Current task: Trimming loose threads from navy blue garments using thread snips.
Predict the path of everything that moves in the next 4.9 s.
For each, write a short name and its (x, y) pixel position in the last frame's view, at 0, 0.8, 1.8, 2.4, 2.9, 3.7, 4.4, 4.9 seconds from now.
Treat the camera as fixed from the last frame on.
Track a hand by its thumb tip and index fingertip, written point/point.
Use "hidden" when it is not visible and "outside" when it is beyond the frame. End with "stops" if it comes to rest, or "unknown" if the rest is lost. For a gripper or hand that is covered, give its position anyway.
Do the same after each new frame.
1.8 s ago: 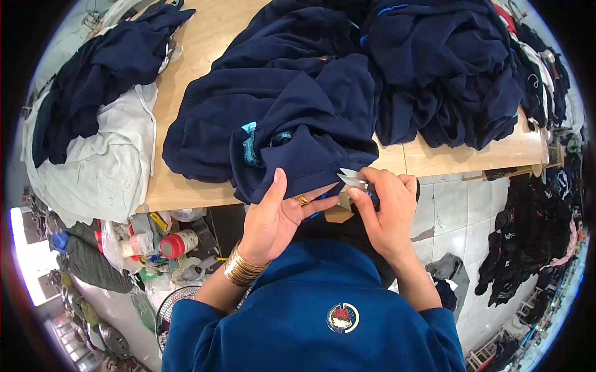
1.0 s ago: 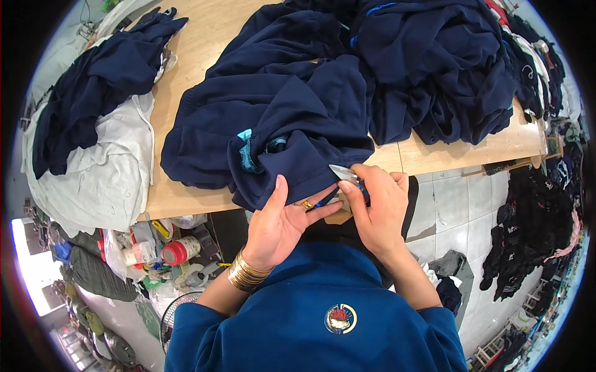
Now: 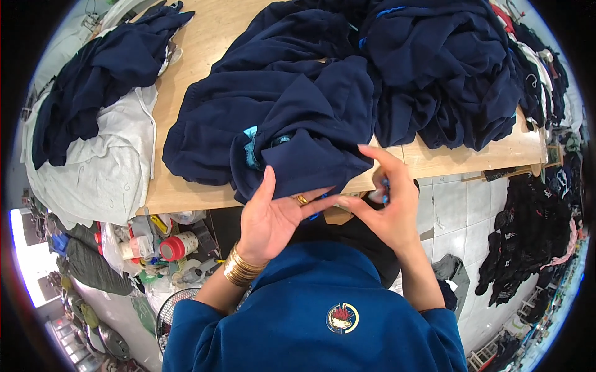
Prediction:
blue-handled thread snips: (383, 193) (352, 197) (396, 131) (379, 179) (380, 163) (360, 157) (375, 177) (391, 153)
navy shorts with turquoise trim: (305, 135) (261, 122) (255, 134) (281, 142) (285, 136) (272, 143) (276, 140) (284, 137)
left hand: (261, 163)/(309, 152) (145, 138)/(167, 111) (131, 166)/(149, 147) (299, 186)/(299, 180) (307, 165)/(300, 163) (298, 188)/(305, 156) (306, 191)/(310, 160) (275, 159)/(261, 129)
right hand: (352, 185)/(362, 161) (341, 197)/(340, 184) (390, 132)/(397, 123) (363, 174)/(364, 169) (362, 158)/(368, 157) (332, 153)/(331, 150) (351, 168)/(352, 163) (373, 149)/(383, 136)

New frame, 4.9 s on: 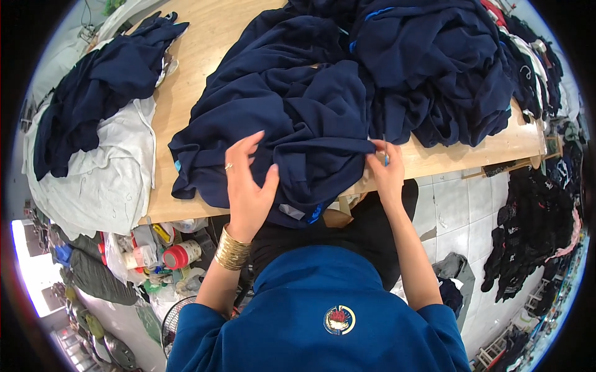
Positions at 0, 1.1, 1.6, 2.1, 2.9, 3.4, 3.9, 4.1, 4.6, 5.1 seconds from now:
blue-handled thread snips: (386, 155) (348, 147) (432, 132) (463, 152) (548, 133) (471, 166) (447, 164) (435, 165) (411, 162) (326, 180)
navy shorts with turquoise trim: (279, 144) (262, 152) (279, 155) (299, 145) (293, 6) (297, 144) (298, 145) (297, 141) (297, 152) (283, 144)
left hand: (271, 167)/(256, 138) (190, 139)/(201, 128) (270, 230)/(281, 220) (208, 157)/(186, 136) (93, 29)/(97, 17) (187, 167)/(195, 157) (264, 168)/(255, 154) (229, 167)/(225, 166) (252, 192)/(250, 175) (255, 176)/(262, 148)
right hand: (367, 153)/(378, 138) (319, 155)/(318, 152) (400, 132)/(400, 126) (461, 136)/(458, 138) (558, 119)/(557, 115) (462, 162)/(459, 158) (437, 161)/(442, 149) (427, 164)/(435, 151) (396, 155)/(399, 146) (317, 187)/(320, 141)

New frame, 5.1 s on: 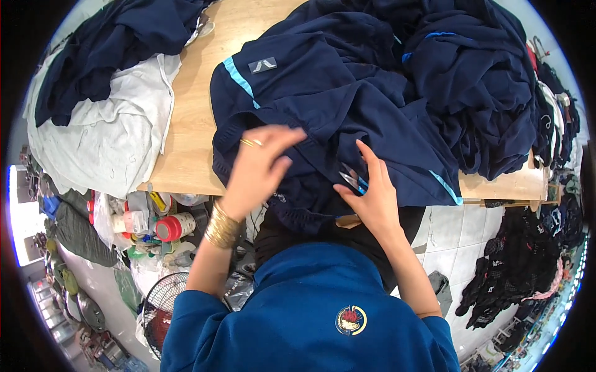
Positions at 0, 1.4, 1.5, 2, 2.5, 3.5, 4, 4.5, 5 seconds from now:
blue-handled thread snips: (357, 181) (536, 153) (534, 149) (512, 86) (564, 144) (565, 151) (534, 102) (573, 152) (570, 150)
navy shorts with turquoise trim: (321, 135) (419, 133) (417, 131) (448, 132) (469, 97) (477, 134) (475, 136) (474, 118) (463, 120)
left hand: (284, 162)/(300, 135) outside/(288, 19) (292, 9)/(298, 29) (495, 92)/(483, 79) outside outside (524, 62)/(505, 72) outside outside
right hand: (344, 186)/(360, 141) (525, 171)/(521, 161) (523, 168)/(518, 159) (516, 106)/(502, 87) (555, 159)/(553, 147) (548, 171)/(550, 171) (535, 123)/(522, 95) (559, 167)/(560, 159) (556, 167)/(556, 154)

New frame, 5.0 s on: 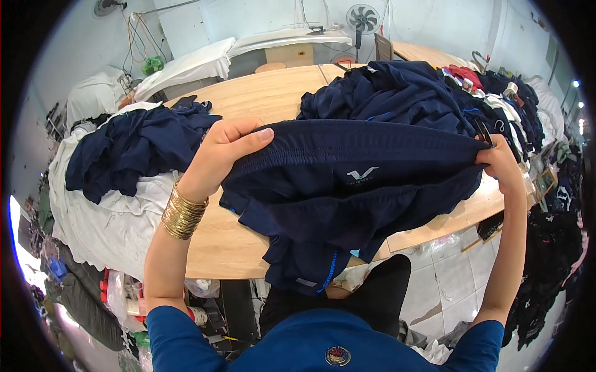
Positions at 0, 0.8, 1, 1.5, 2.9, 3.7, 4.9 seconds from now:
blue-handled thread snips: (484, 134) (392, 140) (418, 142) (461, 148) (461, 149) (412, 173) (354, 222)
navy shorts with turquoise trim: (349, 181) (360, 205) (344, 190) (346, 183) (342, 187) (331, 219) (326, 226)
left hand: (269, 132)/(265, 149) (377, 171)/(370, 177) (310, 135)/(314, 141) (233, 125)/(245, 128) (234, 154)/(249, 133) (253, 180)/(264, 182) (311, 216)/(308, 211)
right hand: (479, 158)/(473, 149) (402, 151)/(390, 144) (428, 158)/(418, 150) (458, 176)/(458, 171) (457, 170)/(461, 165) (402, 185)/(406, 187) (337, 220)/(338, 207)

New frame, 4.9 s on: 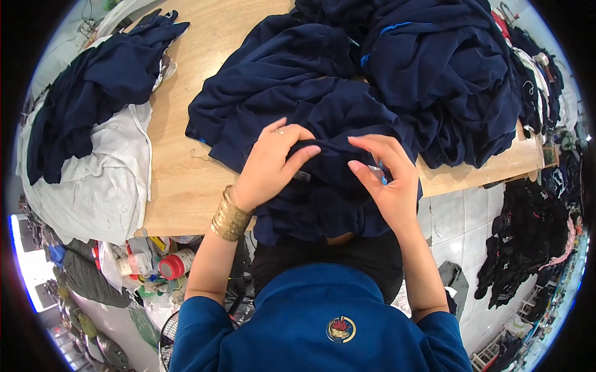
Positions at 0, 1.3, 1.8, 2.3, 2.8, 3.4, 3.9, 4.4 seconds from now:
blue-handled thread snips: (380, 172) (368, 205) (383, 181) (376, 205) (408, 186) (401, 181) (404, 184) (392, 192)
left hand: (313, 151)/(308, 143) (341, 186)/(339, 172) (348, 187)/(345, 169) (347, 179)/(350, 174) (348, 176)/(349, 174) (343, 188)/(350, 183) (344, 197)/(352, 194) (341, 183)/(344, 177)
right hand: (355, 163)/(357, 145) (370, 187)/(358, 172) (362, 178)/(367, 174) (376, 190)/(365, 176) (395, 192)/(412, 175) (392, 189)/(403, 181) (399, 190)/(406, 184) (385, 201)/(396, 191)

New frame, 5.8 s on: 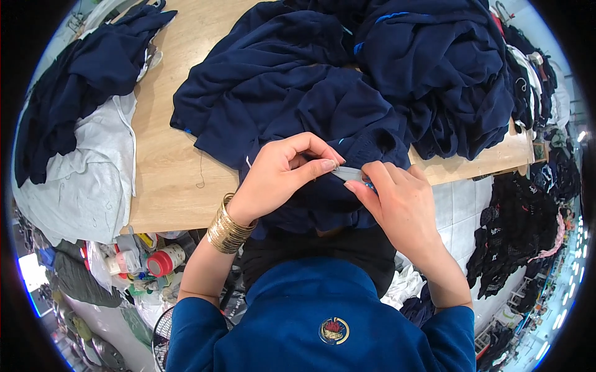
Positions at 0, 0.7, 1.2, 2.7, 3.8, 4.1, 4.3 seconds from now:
blue-handled thread snips: (359, 178) (364, 194) (366, 184) (399, 191) (441, 196) (482, 217) (411, 195)
navy shorts with turquoise trim: (326, 167) (311, 170) (324, 154) (352, 167) (363, 197) (396, 315) outside
left hand: (329, 162)/(331, 161) (219, 179)/(214, 183) (260, 166)/(274, 142) (316, 185)/(345, 171) (356, 257)/(376, 247) (335, 98)/(455, 69) unknown
right hand: (350, 186)/(372, 181) (352, 196)/(359, 166) (346, 182)/(351, 163) (372, 184)/(382, 181) (413, 203)/(396, 195) (465, 262)/(420, 234) (391, 253)/(337, 189)

